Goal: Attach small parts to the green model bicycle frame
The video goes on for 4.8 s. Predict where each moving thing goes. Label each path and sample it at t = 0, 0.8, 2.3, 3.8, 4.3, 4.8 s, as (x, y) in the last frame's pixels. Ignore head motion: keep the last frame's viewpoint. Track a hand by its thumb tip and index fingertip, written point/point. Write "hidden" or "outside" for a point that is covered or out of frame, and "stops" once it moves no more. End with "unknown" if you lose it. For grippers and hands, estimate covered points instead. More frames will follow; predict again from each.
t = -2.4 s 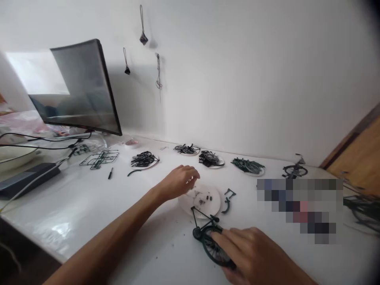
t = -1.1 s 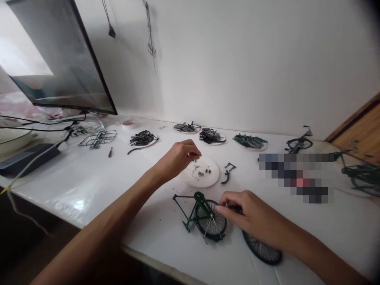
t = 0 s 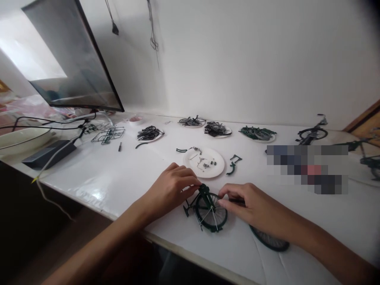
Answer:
green model bicycle frame with rear wheel: (206, 207) (210, 212) (209, 212) (210, 215) stops
small black screwdriver: (233, 199) (231, 200) (232, 202) (231, 204) (247, 183) (211, 151)
small dark bicycle part: (200, 185) (209, 189) (208, 190) (210, 192) (212, 191) (210, 194)
left hand: (200, 188)/(204, 188) (202, 192)/(208, 192) (197, 189)/(204, 182) (204, 198)/(212, 197) (204, 202)/(212, 198) (212, 193)/(211, 197)
right hand: (219, 201)/(221, 207) (217, 201)/(215, 205) (218, 202)/(213, 202) (217, 204)/(210, 201) (229, 179)/(227, 183) (206, 151)/(202, 152)

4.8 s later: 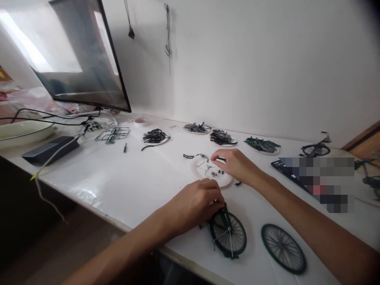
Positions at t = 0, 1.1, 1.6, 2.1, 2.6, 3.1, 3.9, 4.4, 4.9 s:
green model bicycle frame with rear wheel: (224, 228) (229, 230) (227, 231) (228, 231) stops
small black screwdriver: (221, 160) (238, 162) (252, 208) (240, 211) (246, 190) (238, 195) (235, 197) (231, 199) (232, 200)
left hand: (226, 204)/(225, 209) (226, 207)/(228, 209) (221, 206)/(228, 191) (221, 210)/(226, 178) stops
right hand: (216, 159)/(212, 160) (229, 165)/(226, 165) (233, 207)/(233, 209) (236, 210)/(231, 214) (243, 194)/(230, 190) (235, 190)/(225, 186) (233, 193)/(223, 188) (231, 201)/(217, 184) (232, 200)/(223, 188)

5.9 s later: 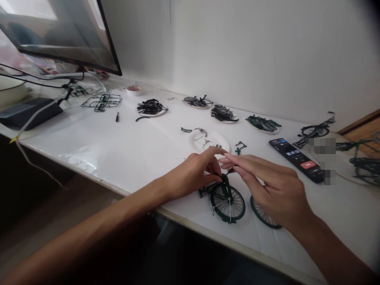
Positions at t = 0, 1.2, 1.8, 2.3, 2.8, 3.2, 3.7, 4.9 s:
green model bicycle frame with rear wheel: (224, 199) (233, 201) (236, 198) (237, 197) (236, 198) (236, 197) (238, 196) (241, 198)
small black screwdriver: (232, 169) (230, 170) (231, 174) (234, 177) (234, 176) (235, 176) (235, 175) (238, 178)
left hand: (220, 180)/(230, 154) (226, 189)/(223, 183) (226, 188)/(226, 182) (223, 188)/(227, 183) (224, 189)/(222, 186) (226, 187)/(221, 182) (226, 188)/(222, 183) (225, 188)/(223, 185)
right hand: (236, 171)/(225, 158) (235, 164)/(224, 156) (235, 174)/(226, 165) (235, 174)/(230, 169) (234, 175)/(231, 174) (234, 177)/(233, 176) (241, 174)/(231, 171) (243, 176)/(233, 173)

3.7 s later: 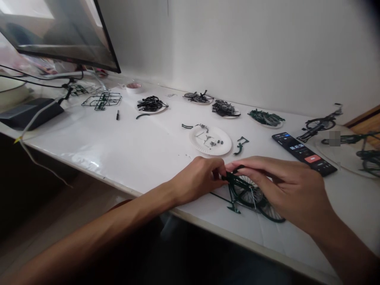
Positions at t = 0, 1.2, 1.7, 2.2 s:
right hand: (243, 169)/(232, 166) (245, 170)/(235, 168) (241, 173)/(239, 174) (236, 174)/(238, 174)

